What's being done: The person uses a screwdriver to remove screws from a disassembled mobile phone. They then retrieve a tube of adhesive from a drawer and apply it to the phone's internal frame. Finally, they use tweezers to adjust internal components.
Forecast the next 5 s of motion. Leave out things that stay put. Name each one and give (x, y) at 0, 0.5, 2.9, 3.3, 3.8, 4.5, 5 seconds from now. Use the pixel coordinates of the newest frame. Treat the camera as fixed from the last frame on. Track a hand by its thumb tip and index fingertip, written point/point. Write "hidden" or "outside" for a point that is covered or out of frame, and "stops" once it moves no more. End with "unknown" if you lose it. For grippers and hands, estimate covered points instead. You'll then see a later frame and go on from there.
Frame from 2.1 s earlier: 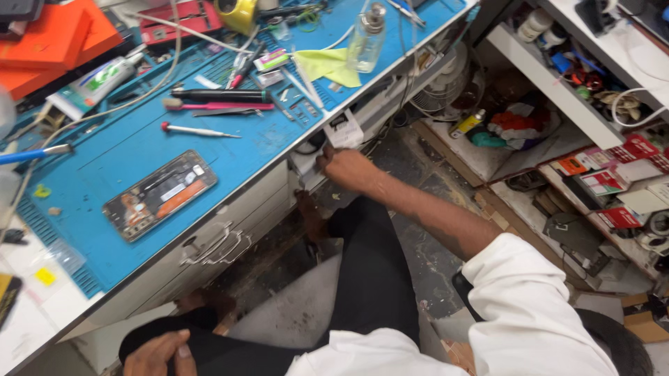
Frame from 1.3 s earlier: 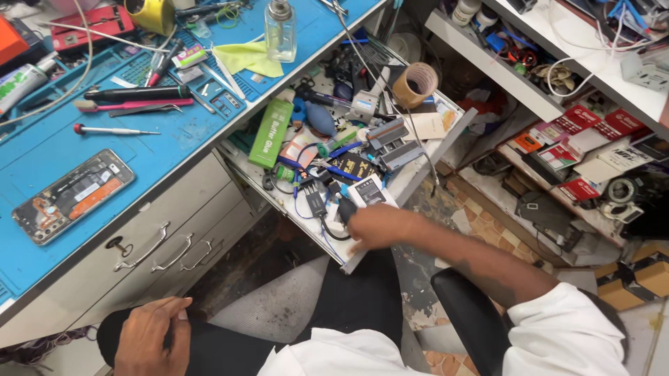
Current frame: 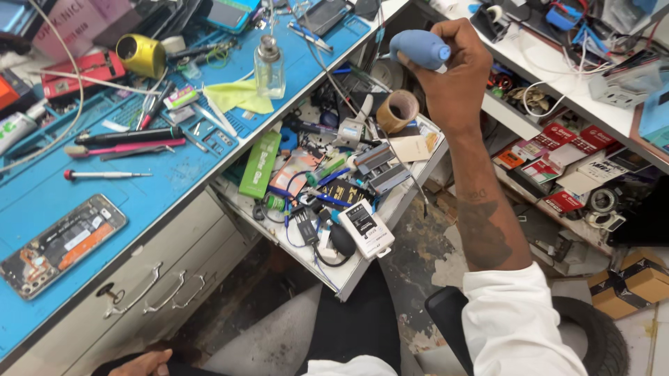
blue rubber air blower bulb: (420, 49) (322, 148) hidden hidden hidden hidden hidden
blue electric rotary tool with thin metal rod: hidden hidden outside (112, 288) (198, 178) (187, 157) (201, 159)
left hand: (162, 354)/(166, 347) (165, 328)/(170, 318) outside (83, 334)/(137, 327) (89, 242)/(33, 198) (92, 226)/(70, 188) (95, 227)/(75, 190)
right hand: (399, 56)/(426, 39) (338, 157)/(323, 133) (126, 292)/(132, 281) (107, 251)/(106, 270) (186, 184)/(191, 163) (196, 177)/(171, 151) (214, 175)/(185, 150)

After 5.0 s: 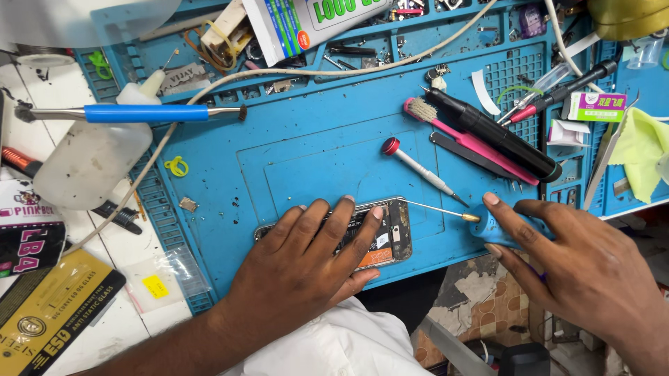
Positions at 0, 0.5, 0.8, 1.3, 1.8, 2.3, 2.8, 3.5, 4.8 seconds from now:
blue electric rotary tool with thin metal rod: (504, 228) (498, 213) (497, 209) (492, 205) (483, 196) (507, 214) (495, 211) (463, 208) (475, 356)
small white screwdriver with red cap: (420, 171) (420, 171) (420, 171) (425, 172) (435, 155) (428, 180) (425, 192) (432, 175) (451, 166)
left hand: (373, 277)/(373, 214) (373, 279)/(365, 214) (376, 283)/(360, 216) (375, 284)/(358, 217) (376, 288)/(358, 220) (372, 291)/(357, 221) (373, 290)/(357, 222) (342, 295)/(326, 228) outside
right hand: (503, 259)/(491, 197) (495, 244)/(473, 193) (496, 238)/(469, 186) (492, 232)/(461, 184) (486, 225)/(452, 174) (504, 245)/(482, 188) (494, 240)/(461, 188) (466, 240)/(424, 192) outside/(472, 319)

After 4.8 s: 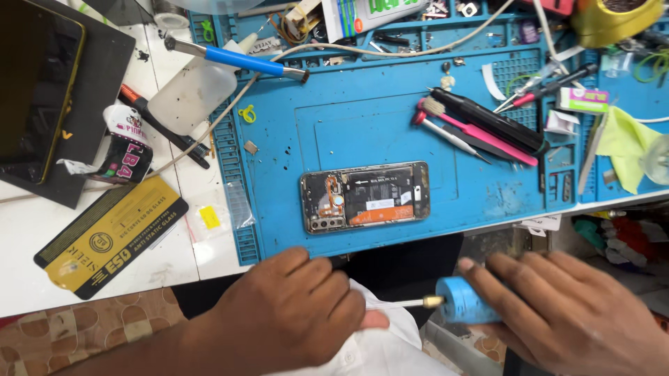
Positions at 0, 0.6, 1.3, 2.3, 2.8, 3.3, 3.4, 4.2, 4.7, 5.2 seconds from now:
blue electric rotary tool with thin metal rod: (476, 300) (566, 247) (492, 190) (469, 175) (458, 177) (474, 183) (470, 186) (441, 241) (461, 233) (469, 182)
left hand: (380, 321)/(322, 321) (326, 373)/(322, 336) (376, 264)/(375, 193) (375, 251)/(362, 195) (375, 250)/(361, 194) (374, 249)/(359, 194) (374, 249)/(359, 194) (378, 252)/(365, 198) (377, 258)/(364, 203) (375, 253)/(361, 198)
right hand: (483, 333)/(473, 265) (553, 268)/(580, 223) (485, 216)/(484, 161) (470, 202)/(456, 149) (465, 204)/(448, 152) (477, 211)/(466, 158) (475, 214)/(465, 161) (426, 255)/(439, 198) (447, 253)/(452, 189) (473, 212)/(448, 154)

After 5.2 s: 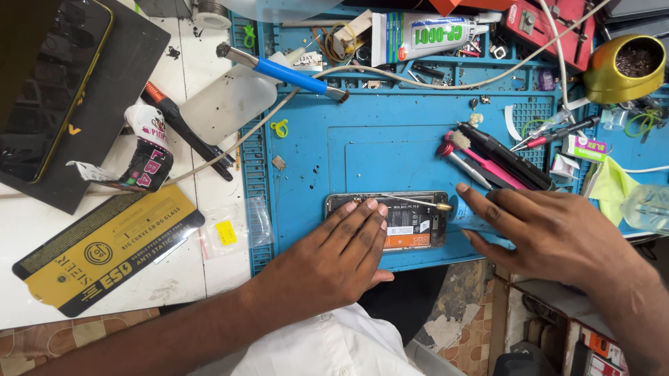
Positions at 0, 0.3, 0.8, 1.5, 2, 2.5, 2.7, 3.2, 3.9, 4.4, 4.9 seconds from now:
blue electric rotary tool with thin metal rod: (476, 214) (469, 204) (451, 204) (437, 207) (441, 227) (456, 252) (474, 251) (476, 208) (478, 207) (483, 220) (469, 213)
left hand: (386, 280)/(376, 223) (387, 277)/(375, 220) (388, 276)/(376, 219) (383, 278)/(373, 222) (356, 272)/(349, 210) (353, 272)/(344, 202) stops
right hand: (476, 243)/(459, 185) (477, 228)/(454, 177) (463, 229)/(435, 179) (450, 232)/(419, 181) (447, 255)/(428, 195) (440, 271)/(444, 209) (459, 271)/(466, 210) (477, 233)/(458, 182) (481, 230)/(459, 181) (472, 240)/(455, 187) (474, 239)/(452, 180)

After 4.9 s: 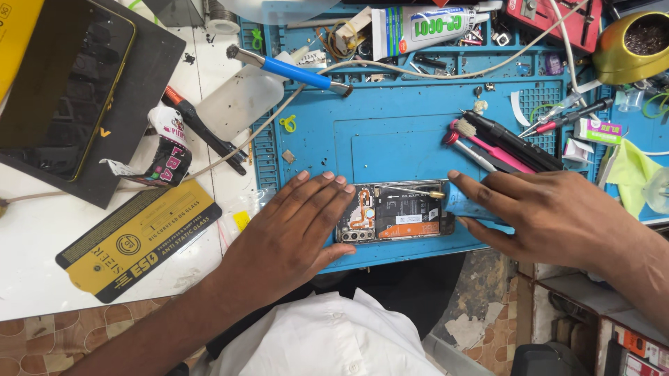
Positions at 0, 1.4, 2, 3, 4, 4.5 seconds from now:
blue electric rotary tool with thin metal rod: (473, 203) (423, 306) (377, 338) (375, 334) (367, 323) (364, 318)
left hand: (353, 258)/(348, 190) (333, 252)/(349, 191) (325, 244)/(340, 185) (335, 253)/(336, 176) stops
right hand: (479, 228)/(454, 170) (407, 322)/(418, 265) (367, 313)/(360, 287) (371, 299)/(351, 305) (371, 287)/(347, 297) (368, 284)/(343, 289)

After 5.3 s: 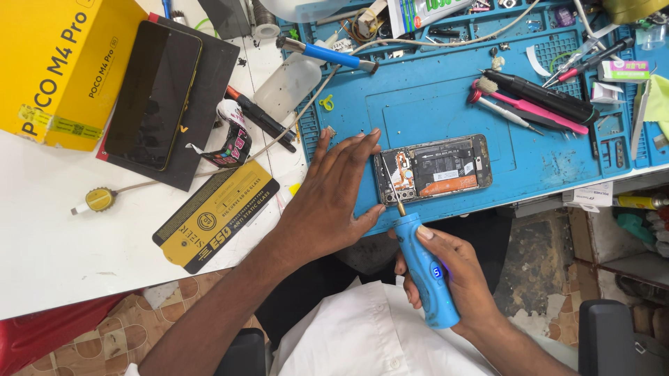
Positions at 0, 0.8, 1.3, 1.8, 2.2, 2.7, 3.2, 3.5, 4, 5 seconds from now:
blue electric rotary tool with thin metal rod: (425, 267) (433, 265) (431, 264) (494, 254) (556, 227) (532, 264) (506, 279) (506, 273) (507, 264) (509, 259)
left hand: (382, 212)/(373, 132) (381, 211)/(373, 130) (381, 210)/(373, 129) (384, 215)/(375, 134) (384, 211)/(378, 140) (412, 212)/(409, 133) (468, 205)/(471, 142) (468, 204)/(469, 137) (466, 197)/(475, 141) (464, 200)/(470, 138)
right hand: (424, 232)/(393, 240) (434, 229)/(403, 237) (430, 229)/(401, 237) (494, 241)/(474, 221) (539, 236)/(549, 197) (515, 253)/(517, 222) (498, 258)/(485, 233) (502, 250)/(488, 230) (498, 242)/(488, 218) (495, 229)/(487, 216)

